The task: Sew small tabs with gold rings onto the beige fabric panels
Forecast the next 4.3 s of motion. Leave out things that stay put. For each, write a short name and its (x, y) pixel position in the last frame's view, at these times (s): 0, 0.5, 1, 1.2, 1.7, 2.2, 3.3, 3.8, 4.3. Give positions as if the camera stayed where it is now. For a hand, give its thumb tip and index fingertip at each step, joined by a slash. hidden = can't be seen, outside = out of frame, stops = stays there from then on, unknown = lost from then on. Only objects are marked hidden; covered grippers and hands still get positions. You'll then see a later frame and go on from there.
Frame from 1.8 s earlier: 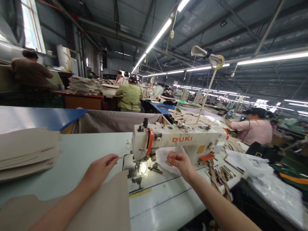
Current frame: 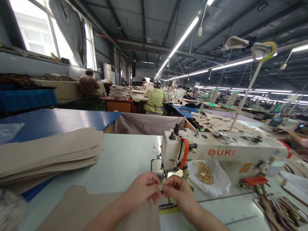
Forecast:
small beige fabric tab: (159, 188) (159, 188) (161, 188) (163, 183) (165, 186) (165, 184) (166, 184) (160, 190) (155, 189)
small gold ring: (162, 189) (162, 188) (163, 188) (164, 186) (165, 189) (166, 187) (167, 185) (163, 191) hidden
left hand: (166, 186)/(159, 187) (164, 189)/(161, 186) (159, 188)/(159, 187) (162, 187)/(158, 187) (167, 187)/(161, 186) (165, 185)/(162, 187) (154, 176)/(156, 174) (151, 200)/(155, 186) (151, 194)/(155, 197)
right hand: (163, 188)/(165, 189) (162, 188)/(163, 187) (160, 194)/(164, 186) (166, 186)/(166, 191) (168, 186)/(168, 191) (167, 186)/(167, 184) (169, 183)/(166, 186) (164, 190)/(163, 192) (156, 192)/(156, 195)

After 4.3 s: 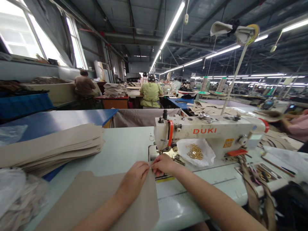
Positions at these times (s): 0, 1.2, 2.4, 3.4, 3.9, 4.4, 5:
right hand: (153, 169)/(152, 170) (160, 175)/(158, 177) (153, 180)/(153, 184) (154, 177)/(154, 180) (155, 178)/(155, 182) stops

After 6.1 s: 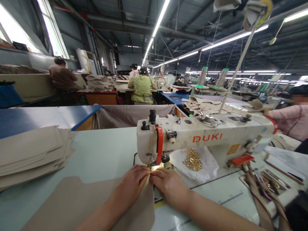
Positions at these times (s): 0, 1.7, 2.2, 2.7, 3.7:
left hand: (148, 173)/(152, 175) (140, 186)/(151, 179) unknown
right hand: (152, 185)/(151, 185) (150, 194)/(151, 195) (149, 189)/(149, 189) (149, 189)/(147, 189) (143, 222)/(133, 217)

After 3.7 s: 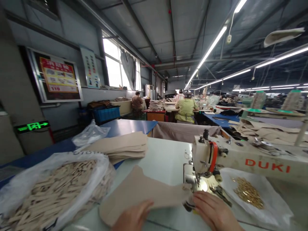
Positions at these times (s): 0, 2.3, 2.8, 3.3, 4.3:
beige fabric panel: (116, 141) (109, 143) (127, 167) (157, 204) (155, 210)
right hand: (198, 209)/(190, 201) (200, 201)/(194, 202) (200, 201)/(193, 195) (181, 225)/(174, 200) (181, 224)/(176, 200)

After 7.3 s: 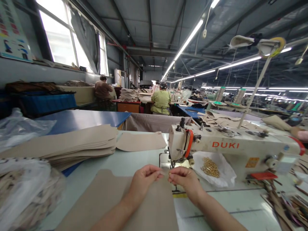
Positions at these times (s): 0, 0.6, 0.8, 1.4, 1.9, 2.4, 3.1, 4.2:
small beige fabric tab: (163, 173) (164, 174) (164, 175) (165, 176) (163, 179) (164, 183) (165, 178) (167, 179)
small gold ring: (169, 174) (167, 174) (167, 175) (166, 175) (166, 178) (165, 183) (166, 180) (168, 181)
left hand: (161, 171)/(160, 171) (164, 173)/(159, 173) (166, 175)/(159, 176) (168, 178)/(164, 178) (168, 180)/(165, 178) (162, 185)/(162, 186) (167, 179)/(162, 179) (167, 180)/(167, 184)
right hand: (169, 175)/(168, 174) (170, 173)/(167, 171) (167, 173)/(168, 175) (167, 176)/(168, 177) (167, 177)/(168, 178) (163, 191)/(167, 184) (167, 177)/(169, 184) (168, 181)/(167, 185)

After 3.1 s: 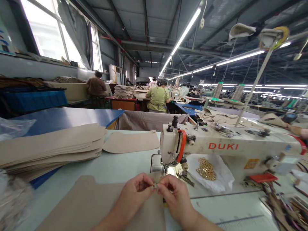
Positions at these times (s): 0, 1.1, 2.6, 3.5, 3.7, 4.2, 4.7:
left hand: (157, 188)/(152, 188) (158, 189)/(158, 193) stops
right hand: (158, 185)/(160, 193) (159, 190)/(158, 194) (156, 187)/(161, 190) (171, 205)/(168, 209) (168, 216)/(163, 211) (161, 209)/(160, 213) (162, 208)/(161, 212)

